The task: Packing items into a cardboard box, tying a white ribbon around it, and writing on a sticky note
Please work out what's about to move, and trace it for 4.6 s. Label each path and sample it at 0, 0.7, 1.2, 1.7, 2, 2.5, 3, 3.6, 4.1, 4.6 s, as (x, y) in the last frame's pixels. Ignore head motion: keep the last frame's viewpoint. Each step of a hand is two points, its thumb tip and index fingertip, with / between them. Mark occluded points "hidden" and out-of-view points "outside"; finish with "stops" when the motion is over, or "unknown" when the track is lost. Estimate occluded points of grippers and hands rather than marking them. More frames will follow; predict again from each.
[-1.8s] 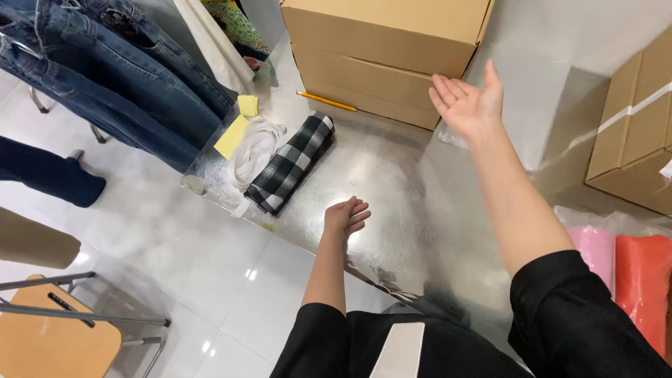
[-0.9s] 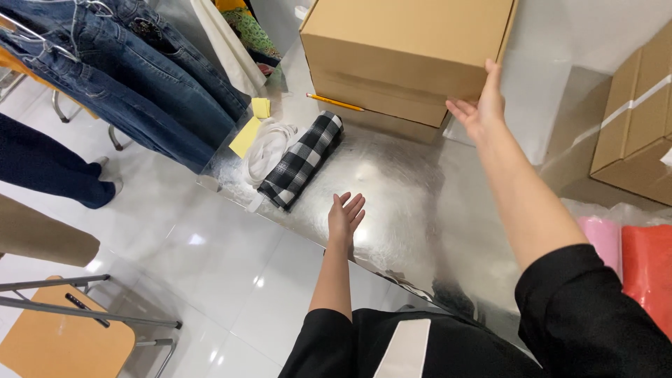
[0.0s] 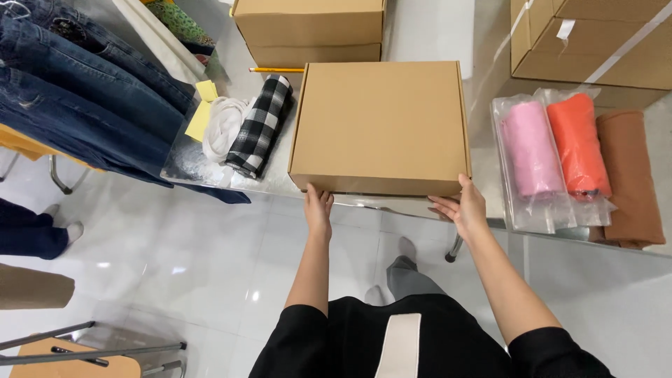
brown cardboard mailer box: (380, 126) (380, 146) (392, 106) (371, 84) (369, 84) (371, 94) (372, 97) (379, 88) (375, 94) (365, 95)
pink rolled cloth in plastic bag: (530, 150) (530, 150) (530, 150) (530, 150) (513, 152) (500, 151) (508, 127) (370, 94) (380, 87) (380, 87)
red-orange rolled cloth in plastic bag: (578, 147) (578, 147) (578, 147) (578, 147) (578, 147) (578, 147) (578, 147) (578, 147) (578, 147) (559, 146)
left hand: (306, 179)/(312, 182) (346, 202)/(340, 198) (385, 51)/(353, 30) (388, 63)/(376, 58) (392, 123)/(384, 112) (389, 161)/(380, 131) (351, 137)/(345, 122) (301, 162)/(289, 128) (297, 160)/(289, 130) (296, 144)/(288, 127)
right hand: (462, 174)/(460, 180) (483, 170)/(474, 187) (466, 143)/(474, 129) (503, 126)/(514, 112) (510, 142)/(541, 141) (487, 142)/(518, 134) (496, 130)/(527, 116) (370, 117)/(362, 90) (461, 101)/(473, 84) (548, 155)/(576, 160)

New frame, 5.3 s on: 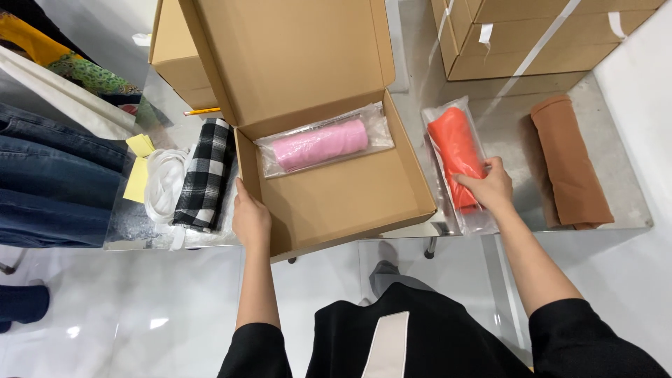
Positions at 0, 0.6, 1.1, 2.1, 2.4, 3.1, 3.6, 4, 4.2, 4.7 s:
brown cardboard mailer box: (315, 131) (328, 131) (327, 128) (325, 133) (345, 167) (343, 187) (343, 190) (349, 187) (354, 181) (339, 112)
red-orange rolled cloth in plastic bag: (459, 160) (333, 157) (332, 194) (332, 194) (332, 194) hidden hidden hidden hidden hidden
left hand: (249, 199)/(237, 181) (250, 198)/(243, 180) (246, 200)/(239, 185) (235, 199)/(240, 190) (232, 222)/(242, 209) (277, 247)/(255, 230) (280, 254)/(268, 248) (257, 252)/(264, 242) (225, 251)/(259, 233) (179, 170)/(208, 138)
right hand: (451, 178)/(481, 165) (362, 176)/(352, 139) (360, 107)/(357, 90) (403, 116)/(404, 102) (434, 150)/(426, 140) (456, 239)/(450, 229) (430, 203)/(439, 187) (439, 188)/(438, 191) (481, 162)/(450, 171) (487, 74)/(476, 99)

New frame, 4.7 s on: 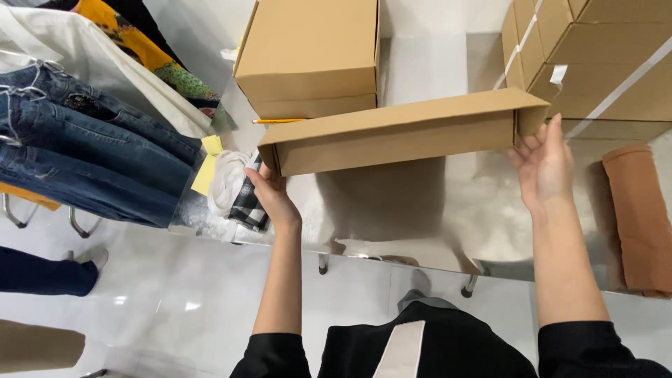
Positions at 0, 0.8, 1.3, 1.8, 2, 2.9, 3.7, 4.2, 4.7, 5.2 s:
brown cardboard mailer box: (397, 136) (386, 98) (386, 95) (398, 135) (401, 161) (401, 176) (388, 180) stops
white ribbon: (228, 183) (228, 183) (228, 183) (228, 183) (228, 183) (228, 183) (228, 183) (217, 177) (165, 215) (277, 272)
left hand: (248, 171)/(275, 146) (243, 127)/(266, 105) (247, 95)/(255, 82) (267, 148)/(258, 136) (260, 166)/(273, 155) (309, 225)/(305, 204) (236, 200)/(227, 196) (207, 197)/(194, 181) (139, 215)/(128, 203) (233, 282)/(232, 262)
right hand: (558, 116)/(543, 139) (522, 90)/(522, 100) (523, 46)/(504, 51) (544, 95)/(521, 84) (549, 130)/(505, 128) (350, 246)/(356, 211) (301, 175)/(307, 153) (308, 176)/(312, 159) (226, 236)/(240, 201) (323, 265)/(323, 265)

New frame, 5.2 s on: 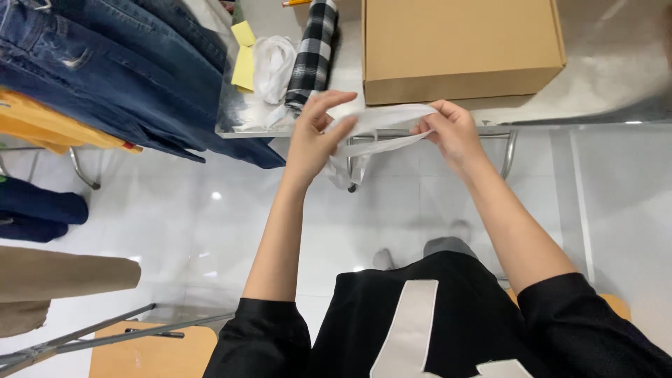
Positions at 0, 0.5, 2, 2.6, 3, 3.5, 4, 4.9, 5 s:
white ribbon: (383, 121) (532, 129) (461, 167) (496, 173) (494, 154) (491, 153) (481, 152) (487, 141) (486, 142)
left hand: (355, 118)/(352, 95) (510, 150)/(498, 151) (393, 176)/(396, 149) (507, 138)/(494, 157) (451, 146)/(448, 143) (443, 143)/(433, 144) (431, 128)/(431, 131) (335, 129)/(325, 130) (379, 114)/(378, 108)
right hand: (424, 115)/(425, 114) (569, 125)/(577, 127) (532, 169)/(531, 177) (507, 160)/(504, 160) (549, 164)/(539, 159) (552, 163)/(541, 162) (539, 168)/(529, 165) (547, 147)/(517, 159) (513, 148)/(488, 162)

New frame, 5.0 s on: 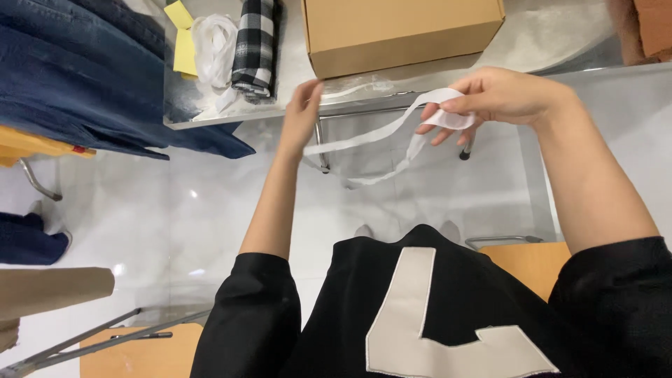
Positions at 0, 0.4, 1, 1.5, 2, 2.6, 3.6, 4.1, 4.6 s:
brown cardboard mailer box: (401, 29) (401, 29) (401, 29) (401, 29) (401, 29) (401, 29) outside outside outside
white ribbon: (420, 103) (366, 134) (376, 119) (405, 118) (411, 86) (410, 12) (400, 11) outside outside
left hand: (321, 86)/(322, 81) (390, 109)/(376, 134) (371, 114)/(371, 121) (372, 120)/(361, 130) (318, 91)/(308, 98) (307, 26)/(299, 35) (301, 34)/(306, 38) (308, 19)/(313, 25) outside
right hand: (442, 106)/(424, 123) (381, 119)/(383, 131) (379, 116)/(400, 129) (436, 114)/(441, 123) (513, 78)/(523, 90) outside/(522, 6) outside outside outside

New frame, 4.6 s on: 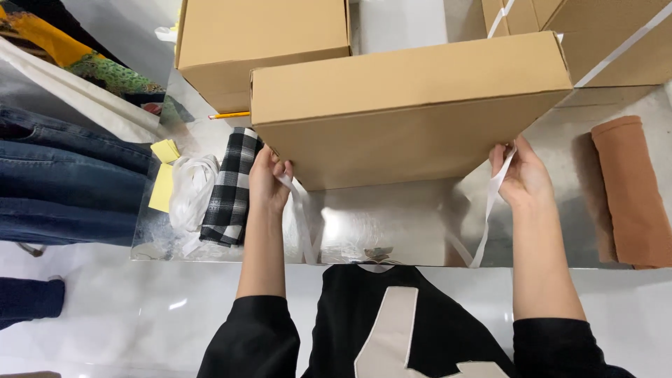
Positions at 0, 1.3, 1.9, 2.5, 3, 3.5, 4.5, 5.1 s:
brown cardboard mailer box: (404, 113) (374, 174) stops
white ribbon: (496, 189) (386, 188) (405, 177) (408, 184) (407, 192) (365, 184) (380, 208) (401, 190)
left hand: (274, 140)/(270, 155) (381, 183)/(381, 183) (410, 175)/(407, 182) (411, 179)/(410, 185) (407, 189)/(407, 199) (397, 189)/(384, 201) (398, 189)/(403, 182) (396, 193)/(396, 195)
right hand: (514, 129)/(512, 137) (400, 182)/(405, 177) (402, 187)/(396, 184) (422, 239)/(417, 237) (448, 260)/(461, 230) (352, 188)/(360, 179) (384, 221)/(374, 231) (415, 193)/(401, 202)

